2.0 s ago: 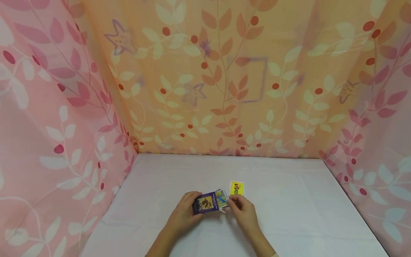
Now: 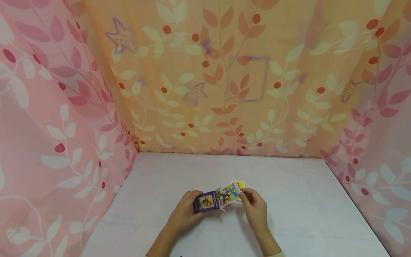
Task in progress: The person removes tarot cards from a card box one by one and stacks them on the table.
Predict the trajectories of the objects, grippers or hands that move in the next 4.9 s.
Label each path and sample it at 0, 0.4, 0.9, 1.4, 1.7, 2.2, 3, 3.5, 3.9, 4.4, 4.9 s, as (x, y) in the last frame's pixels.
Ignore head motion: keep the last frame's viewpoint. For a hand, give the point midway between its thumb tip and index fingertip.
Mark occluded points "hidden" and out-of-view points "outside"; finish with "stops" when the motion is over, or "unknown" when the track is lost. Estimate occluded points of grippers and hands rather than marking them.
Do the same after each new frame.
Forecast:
multicolored tarot card: (227, 194) (229, 194) (232, 193) (236, 192) (239, 192) (240, 194) (243, 189) (242, 187) (241, 187) stops
right hand: (240, 193) (243, 192) (246, 191) (250, 189) (253, 188) (253, 187) (255, 180) (252, 177) (249, 175) (247, 176) (244, 176)

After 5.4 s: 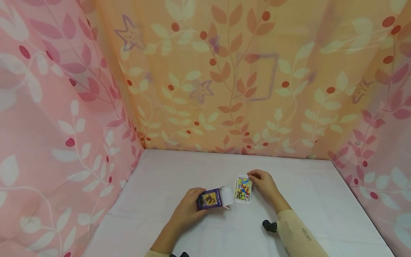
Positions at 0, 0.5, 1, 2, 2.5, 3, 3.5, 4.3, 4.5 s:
right hand: (248, 176) (247, 177) (247, 179) (247, 180) (248, 179) (247, 183) (242, 190) (234, 200) (233, 202)

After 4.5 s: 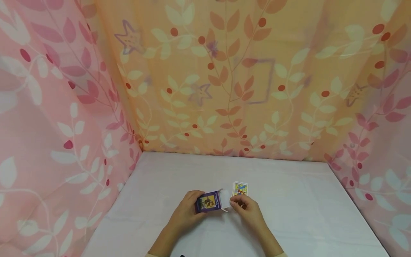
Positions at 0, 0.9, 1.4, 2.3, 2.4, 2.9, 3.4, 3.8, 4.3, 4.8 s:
right hand: (231, 204) (225, 207) (225, 208) (224, 209) (224, 209) (224, 209) (225, 208) (227, 207) stops

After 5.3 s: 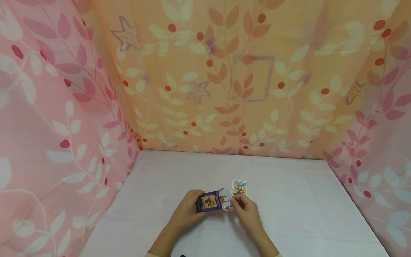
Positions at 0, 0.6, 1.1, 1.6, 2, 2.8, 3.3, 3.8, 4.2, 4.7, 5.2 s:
white tarot card with red-robed figure: (225, 198) (226, 197) (229, 195) (231, 194) (233, 193) (234, 192) (236, 191) (240, 190) (242, 187) stops
right hand: (230, 202) (234, 198) (240, 195) (243, 193) (245, 191) (246, 184) (246, 182) (248, 180) (249, 176) stops

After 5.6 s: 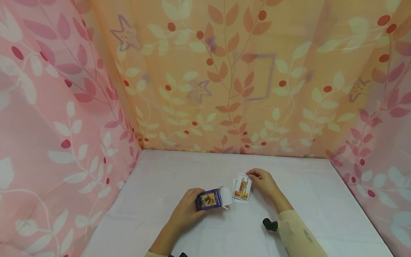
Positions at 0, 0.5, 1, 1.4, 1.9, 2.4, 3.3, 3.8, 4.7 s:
right hand: (248, 176) (246, 177) (244, 178) (244, 178) (244, 179) (244, 179) (243, 182) (241, 190) (234, 202)

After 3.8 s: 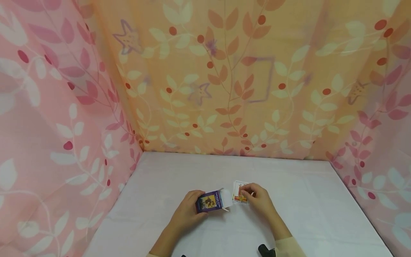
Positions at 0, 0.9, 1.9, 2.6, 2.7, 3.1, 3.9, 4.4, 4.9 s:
right hand: (241, 192) (234, 203) (228, 208) (226, 210) (226, 210) (226, 210) (227, 210) (228, 210) (230, 208)

